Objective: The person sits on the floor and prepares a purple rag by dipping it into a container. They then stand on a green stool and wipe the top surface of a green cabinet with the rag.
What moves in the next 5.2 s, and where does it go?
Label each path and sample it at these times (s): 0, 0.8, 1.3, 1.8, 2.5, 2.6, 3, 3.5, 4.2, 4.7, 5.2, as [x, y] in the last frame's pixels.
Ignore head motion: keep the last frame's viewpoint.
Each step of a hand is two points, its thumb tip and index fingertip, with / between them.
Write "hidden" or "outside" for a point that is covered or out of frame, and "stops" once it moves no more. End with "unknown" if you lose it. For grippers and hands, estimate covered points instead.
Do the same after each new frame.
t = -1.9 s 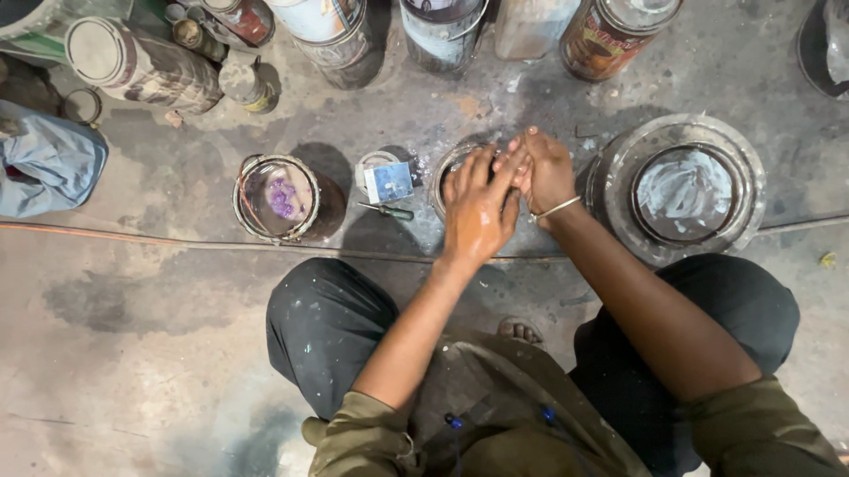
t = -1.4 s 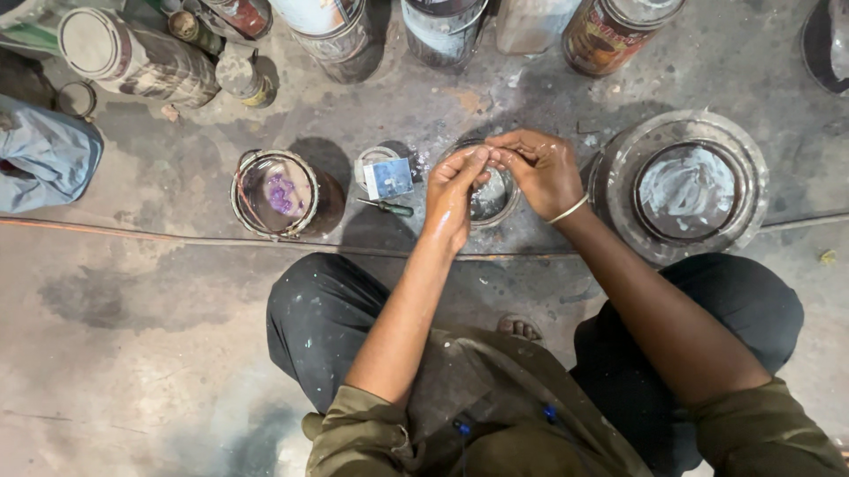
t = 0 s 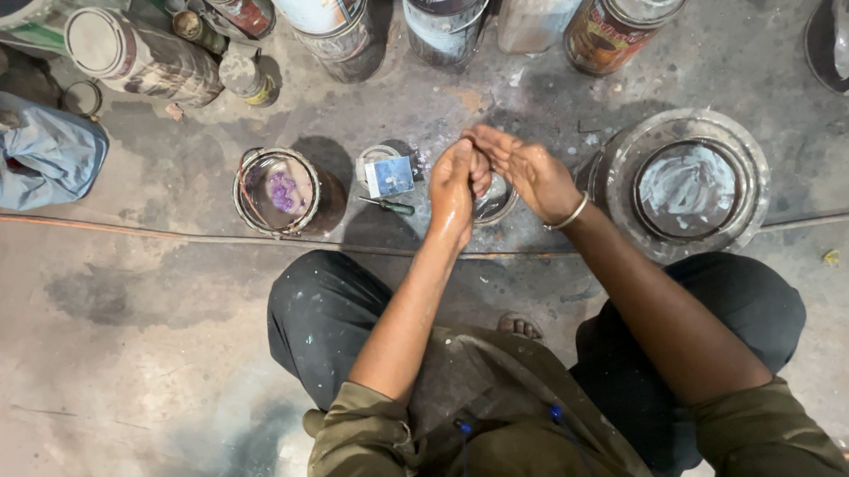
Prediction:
left hand: [462, 140]/[472, 169] [481, 143]/[485, 154] [444, 155]/[499, 148] [490, 168]/[507, 137] [486, 175]/[496, 133] [481, 182]/[497, 142] [478, 194]/[499, 128] [473, 193]/[502, 137] [469, 172]/[477, 181] stops
right hand: [516, 147]/[478, 128] [489, 187]/[464, 144] [486, 166]/[477, 150] [489, 159]/[504, 114] [489, 149]/[481, 155] [499, 134]/[496, 157] [514, 121]/[495, 119] [513, 135]/[497, 127] [490, 170]/[483, 165] [490, 171]/[487, 178] [489, 170]/[476, 174]

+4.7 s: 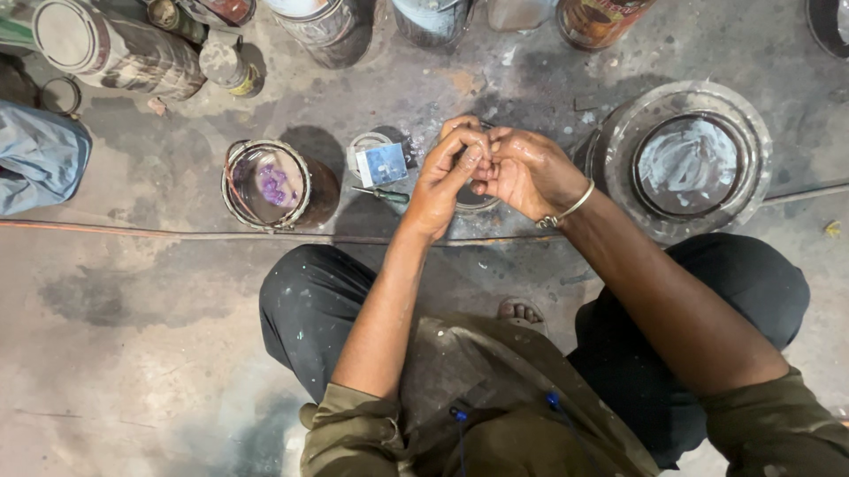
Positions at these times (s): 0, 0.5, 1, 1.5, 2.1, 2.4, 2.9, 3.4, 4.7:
metal tin of hand-washing liquid: [472, 171] [472, 171] [472, 171] [472, 171] [472, 171] [471, 152] [460, 163] [464, 153] [438, 170]
left hand: [478, 151]/[483, 160] [472, 147]/[481, 154] [476, 152]/[485, 158] [476, 152]/[484, 159] [467, 142]/[475, 147] [452, 133]/[440, 108] [441, 155]/[439, 139] [442, 153]/[439, 148] [415, 149]/[443, 139]
right hand: [492, 145]/[489, 153] [490, 144]/[478, 149] [492, 160]/[496, 156] [494, 152]/[486, 148] [493, 146]/[488, 141] [483, 144]/[482, 149] [444, 169]/[449, 167] [443, 148]/[432, 152] [412, 168]/[421, 151]

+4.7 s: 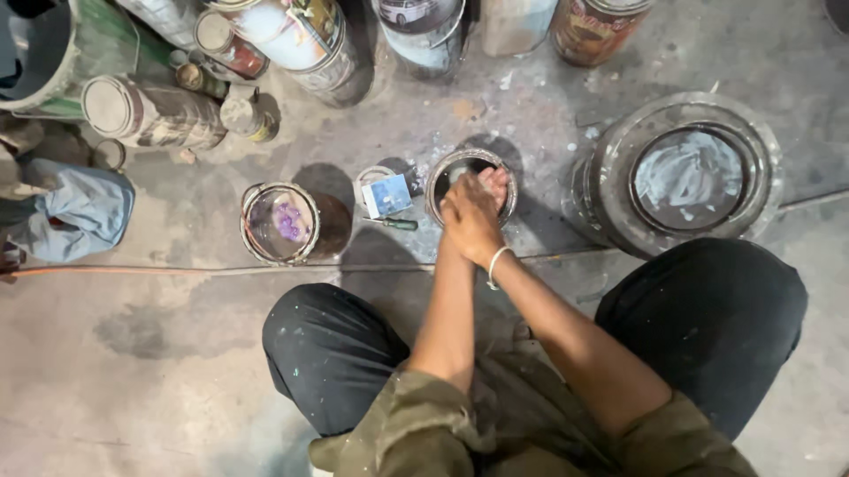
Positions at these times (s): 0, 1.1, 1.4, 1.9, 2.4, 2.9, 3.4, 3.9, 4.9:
metal tin of hand-washing liquid: [472, 189] [472, 189] [472, 189] [472, 189] [472, 189] [472, 189] [472, 189] [470, 212] [468, 186]
left hand: [454, 177]/[482, 166] [475, 203]/[467, 177] [491, 211]/[491, 206] [494, 209]/[488, 186] [524, 243]/[508, 180] [516, 246]/[514, 194] [447, 190]/[452, 190] [450, 195]/[447, 193] [462, 158]/[495, 153]
right hand: [449, 196]/[459, 178] [471, 219]/[470, 208] [486, 195]/[479, 218] [495, 193]/[487, 207] [515, 174]/[508, 188] [514, 174]/[511, 189] [492, 186]/[481, 182] [476, 188]/[475, 197] [474, 144]/[472, 159]

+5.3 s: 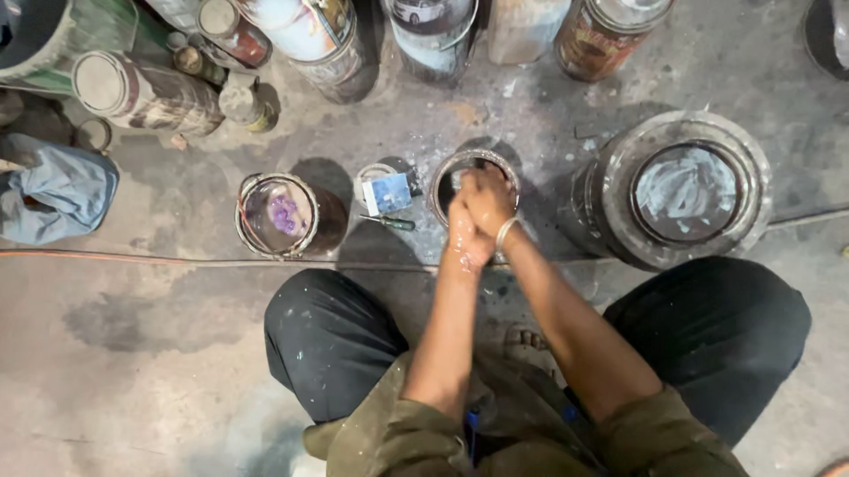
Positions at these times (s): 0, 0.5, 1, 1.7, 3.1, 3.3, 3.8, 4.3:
left hand: [464, 180]/[487, 179] [502, 220]/[496, 193] [517, 275]/[530, 239] [506, 210]/[518, 213] [471, 220]/[477, 232] [482, 200]/[488, 221] [460, 218]/[507, 221] [454, 259]/[435, 243]
right hand: [460, 188]/[474, 181] [492, 207]/[498, 177] [540, 216]/[526, 223] [531, 245]/[519, 223] [522, 250]/[526, 242] [536, 224]/[527, 219] [494, 242]/[485, 222] [489, 274]/[476, 253]

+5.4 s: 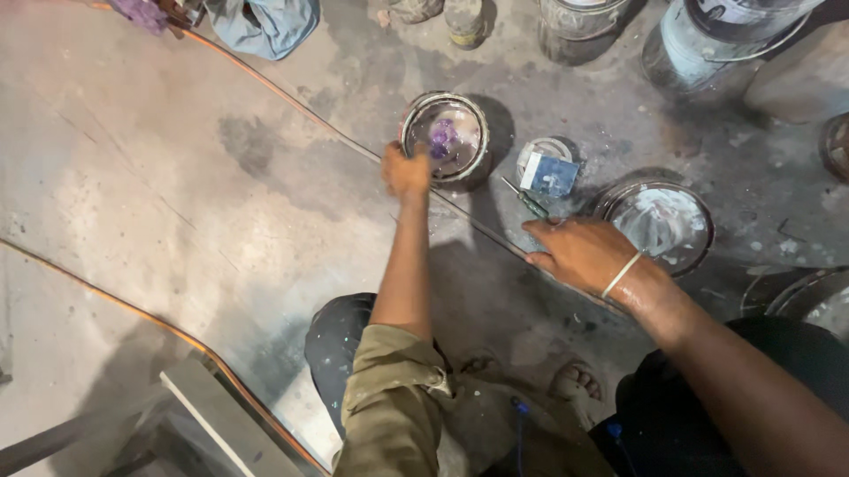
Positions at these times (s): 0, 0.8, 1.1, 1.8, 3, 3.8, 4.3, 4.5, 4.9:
open metal paint can with wire handle: [444, 139] [424, 365] [545, 361] [460, 417] outside outside outside outside outside
purple rag: [443, 138] [382, 243] hidden hidden hidden hidden [194, 371] [208, 369] [248, 328]
left hand: [417, 143]/[395, 146] [414, 381]/[438, 348] [591, 414]/[566, 359] outside/[426, 452] outside outside outside outside outside
right hand: [526, 261]/[526, 226] [452, 326]/[412, 311] [500, 331]/[470, 315] [441, 391]/[453, 378] [218, 465]/[223, 452] [200, 468]/[210, 450] outside outside/[155, 476] [224, 468]/[230, 453]

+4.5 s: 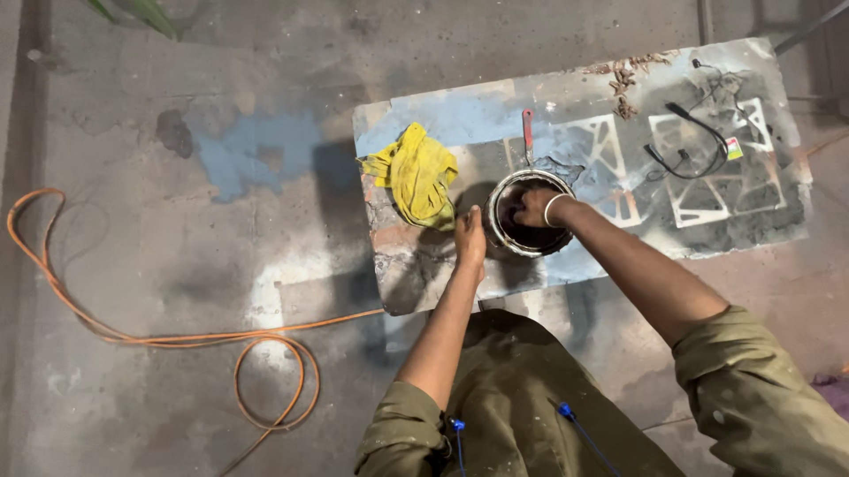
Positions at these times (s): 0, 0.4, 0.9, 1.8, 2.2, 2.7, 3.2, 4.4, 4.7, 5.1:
open metal paint can with wire handle: [532, 213] [526, 237] [505, 245] [442, 212] [344, 163] [326, 79] outside outside outside outside
purple rag: [517, 211] [513, 259] hidden hidden hidden hidden hidden hidden hidden hidden
left hand: [479, 209]/[478, 213] [488, 228]/[484, 214] [479, 230]/[490, 222] [372, 214]/[375, 187] [276, 145]/[275, 124] [252, 30]/[251, 2] outside outside outside outside
right hand: [515, 218]/[525, 210] [496, 251]/[493, 245] [484, 254]/[484, 241] [419, 233]/[415, 223] [321, 185]/[313, 181] [310, 103]/[303, 105] unknown

